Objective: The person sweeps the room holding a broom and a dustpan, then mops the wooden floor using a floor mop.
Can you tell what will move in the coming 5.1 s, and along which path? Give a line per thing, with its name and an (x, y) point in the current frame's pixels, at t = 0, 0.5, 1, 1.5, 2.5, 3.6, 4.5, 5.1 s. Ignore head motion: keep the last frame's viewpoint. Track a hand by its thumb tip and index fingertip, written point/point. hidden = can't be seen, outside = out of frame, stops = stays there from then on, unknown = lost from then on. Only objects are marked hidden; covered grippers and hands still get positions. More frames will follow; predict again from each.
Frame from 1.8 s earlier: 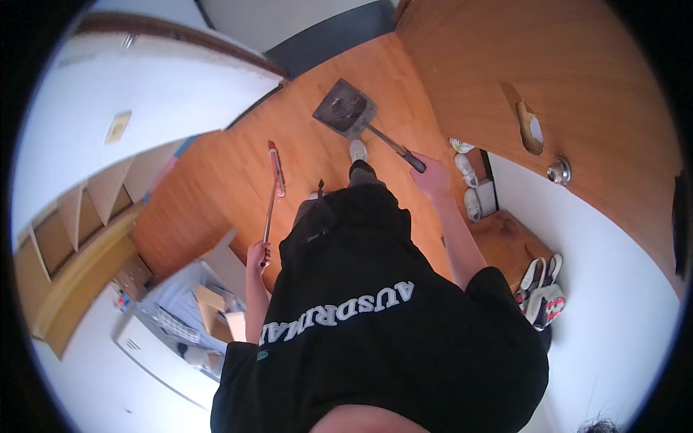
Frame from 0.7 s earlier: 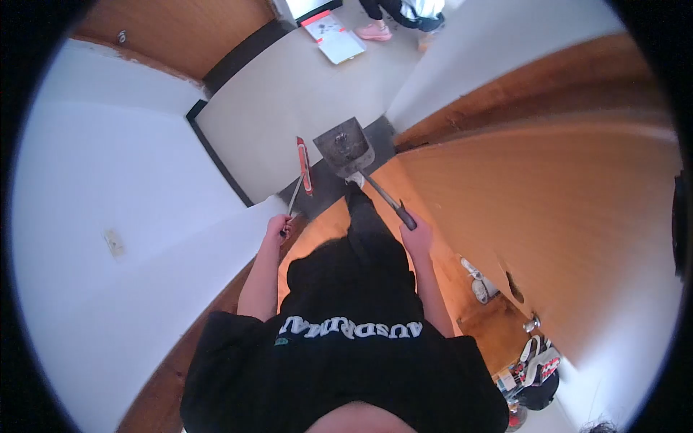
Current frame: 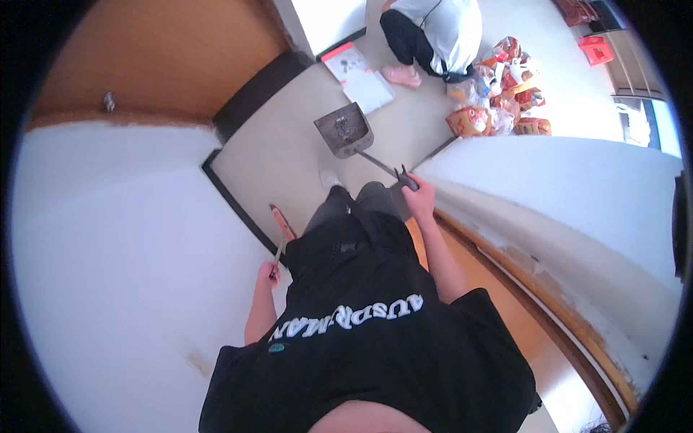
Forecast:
red broom with metal handle: (285, 228) (263, 139) (250, 66) (245, 71) (249, 69) (249, 76) (240, 65) (246, 82)
gray long-handled dustpan: (346, 132) (338, 45) (344, 18) (342, 19) (336, 19) (338, 21) (338, 26) (334, 19)
left hand: (277, 264)/(272, 267) (232, 190)/(229, 193) (211, 113)/(205, 115) (201, 114)/(202, 115) (205, 107)/(200, 108) (202, 115)/(199, 116) (195, 100)/(190, 100) (195, 118)/(197, 122)
right hand: (408, 189)/(410, 176) (381, 89)/(386, 82) (383, 52)/(386, 50) (386, 50)/(387, 48) (394, 40)/(393, 39) (395, 38)/(396, 39) (395, 36)/(395, 38) (403, 36)/(404, 37)

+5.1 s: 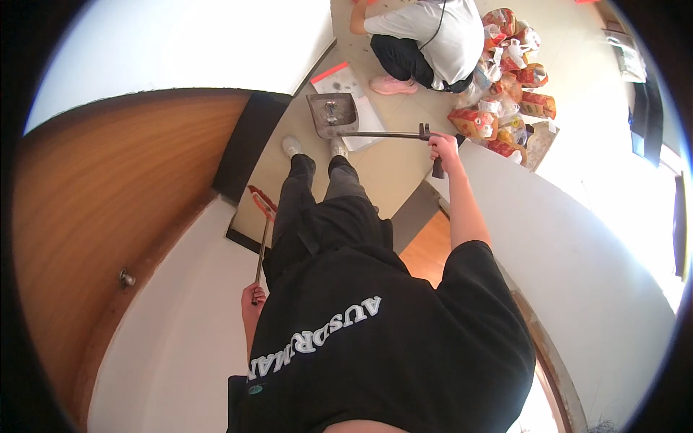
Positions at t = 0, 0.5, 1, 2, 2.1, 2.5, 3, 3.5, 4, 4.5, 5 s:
red broom with metal handle: (266, 214) (267, 214) (265, 217) (273, 204) (277, 206) (285, 196) (281, 166) (290, 158) (298, 170) (296, 177) (303, 177)
gray long-handled dustpan: (334, 117) (330, 110) (335, 112) (335, 92) (338, 88) (354, 90) (370, 98) (391, 106) (391, 105) (395, 106) (399, 107)
left hand: (256, 287)/(256, 284) (264, 286)/(261, 292) (264, 288)/(263, 292) (263, 285)/(259, 289) (263, 285)/(259, 288) (254, 282)/(250, 283) (240, 248)/(234, 247) (236, 229)/(230, 225) (244, 242)/(237, 238) (243, 250)/(238, 247) (249, 258)/(245, 256)
right hand: (431, 143)/(429, 133) (428, 135)/(429, 133) (428, 136)/(430, 134) (439, 143)/(448, 148) (438, 156)/(445, 162) (413, 192)/(417, 199) (399, 199)/(402, 207) (396, 198)/(398, 206) (394, 195)/(394, 201) (399, 196)/(399, 200) (400, 195)/(401, 199)

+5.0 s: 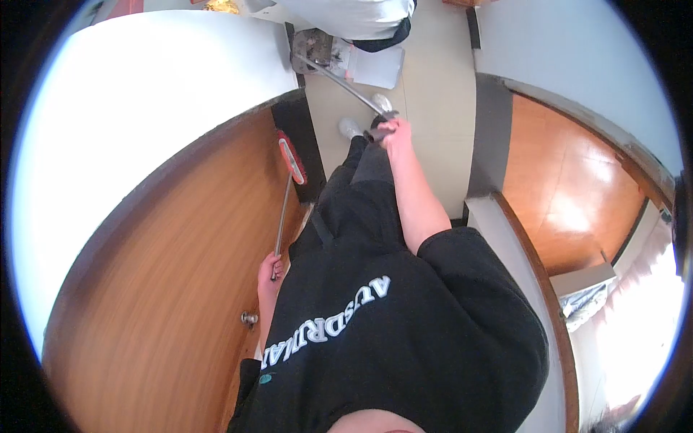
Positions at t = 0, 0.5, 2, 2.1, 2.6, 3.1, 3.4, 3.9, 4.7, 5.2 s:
red broom with metal handle: (291, 168) (291, 166) (289, 171) (289, 170) (288, 171) (286, 170) (286, 168) (285, 174) (276, 137) (275, 26)
gray long-handled dustpan: (311, 52) (305, 51) (284, 72) (282, 68) (282, 64) (282, 66) (280, 65) (271, 75) (364, 49) outside
left hand: (279, 255)/(276, 255) (280, 252)/(277, 252) (277, 256)/(275, 253) (277, 256)/(276, 253) (276, 257)/(275, 254) (274, 258)/(272, 255) (275, 257)/(275, 253) (272, 248)/(272, 249) (242, 242)/(241, 237) (243, 178)/(240, 172)
right hand: (394, 119)/(398, 123) (386, 116)/(390, 121) (373, 140)/(379, 144) (376, 141)/(383, 148) (381, 140)/(388, 144) (379, 134)/(385, 139) (385, 140)/(391, 146) (392, 142)/(397, 148) (433, 177)/(441, 152) (544, 40)/(541, 21)

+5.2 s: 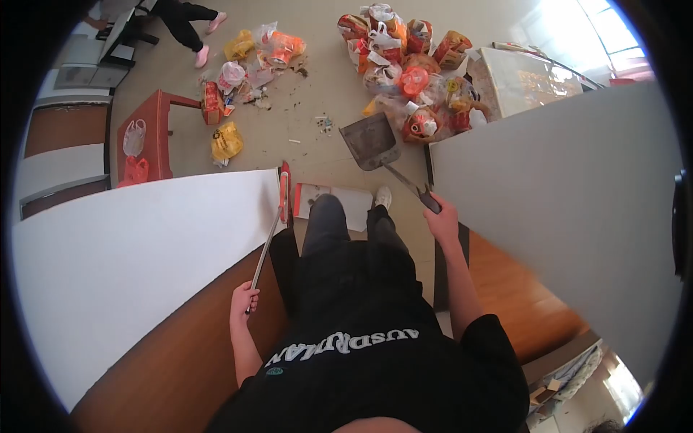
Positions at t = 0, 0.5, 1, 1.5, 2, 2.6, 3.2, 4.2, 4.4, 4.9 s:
red broom with metal handle: (281, 202) (289, 140) (291, 93) (274, 42) outside outside outside hidden hidden hidden
gray long-handled dustpan: (371, 143) (380, 88) (382, 50) (383, 2) outside outside outside outside outside outside
left hand: (259, 293)/(257, 290) (248, 208)/(251, 211) (243, 135)/(244, 133) (232, 49)/(231, 53) outside outside outside unknown
right hand: (429, 211)/(433, 193) (442, 137)/(443, 122) (437, 59)/(440, 53) outside outside unknown

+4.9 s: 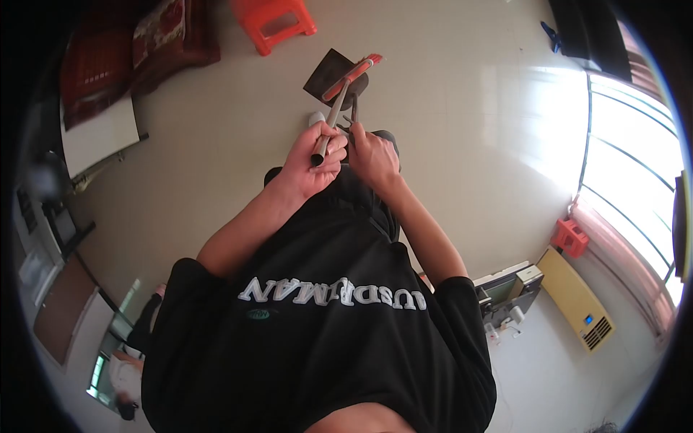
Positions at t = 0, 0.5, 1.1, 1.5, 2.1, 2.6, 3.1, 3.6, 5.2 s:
red broom with metal handle: (346, 83) (388, 50) (399, 11) (375, 12) outside outside stops
gray long-handled dustpan: (335, 79) (362, 38) (369, 20) (352, 24) (353, 20) (359, 8) stops
left hand: (334, 134)/(340, 138) (448, 46)/(458, 48) outside outside outside (513, 62)/(516, 62) (419, 146)/(417, 145) (460, 108)/(464, 106) (470, 306)/(469, 303)
right hand: (359, 144)/(361, 134) (445, 72)/(444, 62) outside outside outside outside outside (358, 24)/(356, 26) (409, 302)/(409, 297)

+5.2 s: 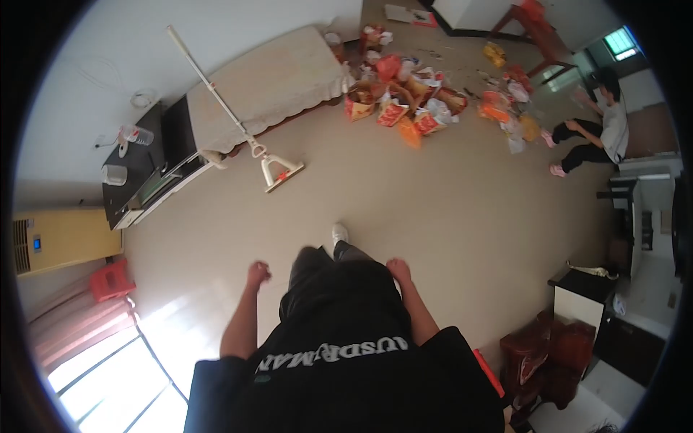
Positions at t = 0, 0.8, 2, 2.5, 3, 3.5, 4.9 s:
cream sponge floor mop: (233, 117) (233, 117) (235, 146) (245, 167) (334, 156) (412, 171) (477, 115)
left hand: (267, 266)/(270, 267) (211, 101)/(217, 94) (220, 135)/(216, 132) (232, 171)/(229, 171) (358, 152)/(354, 147) (463, 166)/(457, 161) (534, 115)/(532, 111)
right hand: (390, 262)/(390, 266) (290, 298)/(288, 297) (240, 300)/(246, 296) (363, 336)/(361, 332) (391, 315)/(385, 310) (479, 304)/(472, 301) (572, 186)/(569, 185)

